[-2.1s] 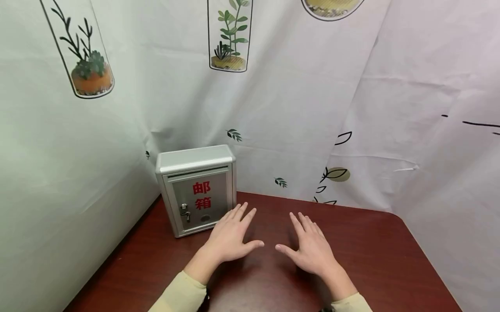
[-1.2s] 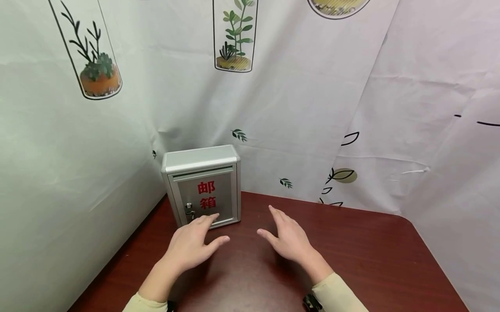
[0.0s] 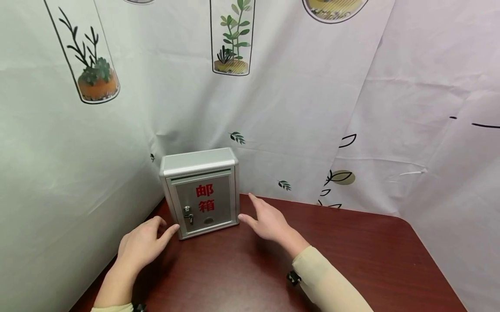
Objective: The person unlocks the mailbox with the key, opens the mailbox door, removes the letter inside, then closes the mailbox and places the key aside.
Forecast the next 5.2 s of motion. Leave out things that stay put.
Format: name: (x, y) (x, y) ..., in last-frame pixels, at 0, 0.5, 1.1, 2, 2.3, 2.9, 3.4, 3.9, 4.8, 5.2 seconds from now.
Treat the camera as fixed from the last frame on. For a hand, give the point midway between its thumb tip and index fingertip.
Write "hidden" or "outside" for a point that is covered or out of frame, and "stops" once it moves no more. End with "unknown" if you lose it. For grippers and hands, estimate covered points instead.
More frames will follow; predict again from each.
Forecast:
silver metal mailbox with red characters: (202, 193) (202, 193) (202, 193) (202, 193) (202, 193) (205, 195) (215, 196) (231, 197) (259, 200) (267, 202)
left hand: (166, 229) (161, 212) (163, 205) (165, 205) (164, 205) (168, 206) (178, 206) (193, 205) (221, 205) (230, 206)
right hand: (240, 206) (236, 196) (231, 191) (231, 189) (231, 189) (234, 191) (244, 194) (261, 199) (287, 208) (296, 212)

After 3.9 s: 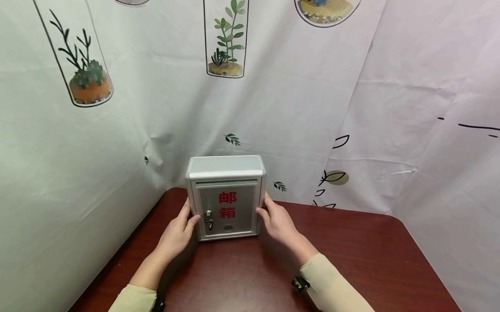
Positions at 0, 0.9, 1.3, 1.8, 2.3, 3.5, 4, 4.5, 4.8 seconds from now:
silver metal mailbox with red characters: (227, 198) (255, 201) (263, 204) (273, 205) (278, 205) (283, 205) stops
left hand: (188, 207) (217, 207) (225, 208) (234, 208) (239, 207) (244, 206) stops
right hand: (257, 200) (283, 209) (292, 213) (301, 214) (307, 215) (312, 218) (313, 223) (300, 229) (289, 230)

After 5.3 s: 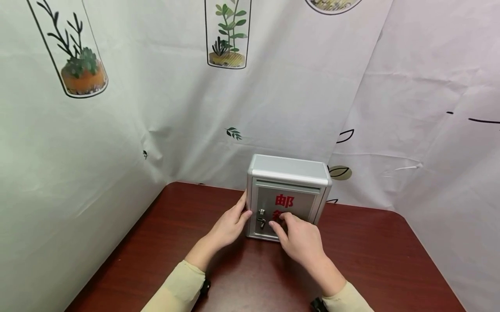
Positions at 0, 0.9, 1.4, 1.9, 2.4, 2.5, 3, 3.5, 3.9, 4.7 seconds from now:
right hand: (273, 224) (258, 223) (258, 223) (258, 222) (257, 222) stops

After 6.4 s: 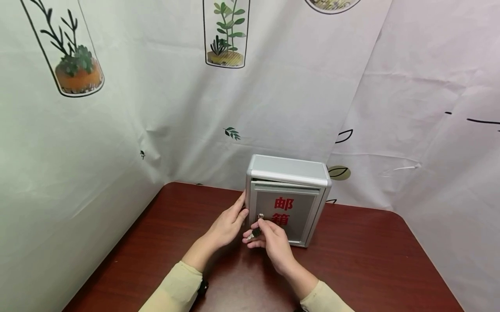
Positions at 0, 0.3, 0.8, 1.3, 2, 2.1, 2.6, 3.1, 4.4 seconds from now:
bunch of small keys: (256, 230) (256, 234) (260, 241) (265, 249) (274, 260) (277, 263) (288, 271) (300, 277) (324, 284)
right hand: (250, 226) (251, 230) (253, 238) (259, 248) (269, 260) (271, 262) (282, 271) (294, 279) (323, 291)

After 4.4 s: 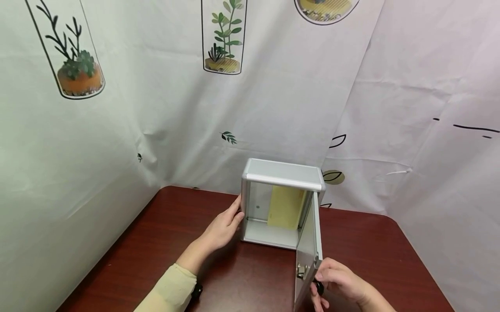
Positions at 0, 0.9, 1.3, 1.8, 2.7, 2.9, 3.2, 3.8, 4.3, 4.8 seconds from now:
left hand: (239, 205) (236, 197) (241, 202) (259, 215) (273, 207) (273, 204) (271, 201) (273, 203) (276, 208) (279, 208)

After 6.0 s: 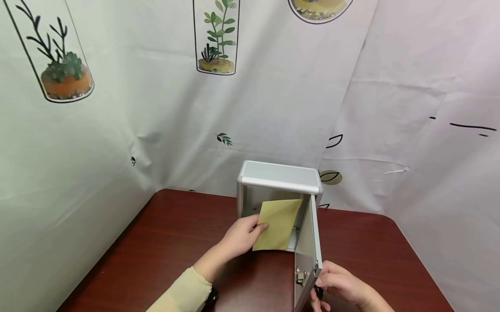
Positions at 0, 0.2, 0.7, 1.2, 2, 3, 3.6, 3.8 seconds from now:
yellow envelope: (277, 225) (271, 229) (248, 234) (227, 226) (204, 217) (191, 221) (186, 226) (185, 227)
left hand: (264, 230) (260, 234) (236, 237) (216, 227) (193, 220) (177, 226) (171, 228) (169, 228)

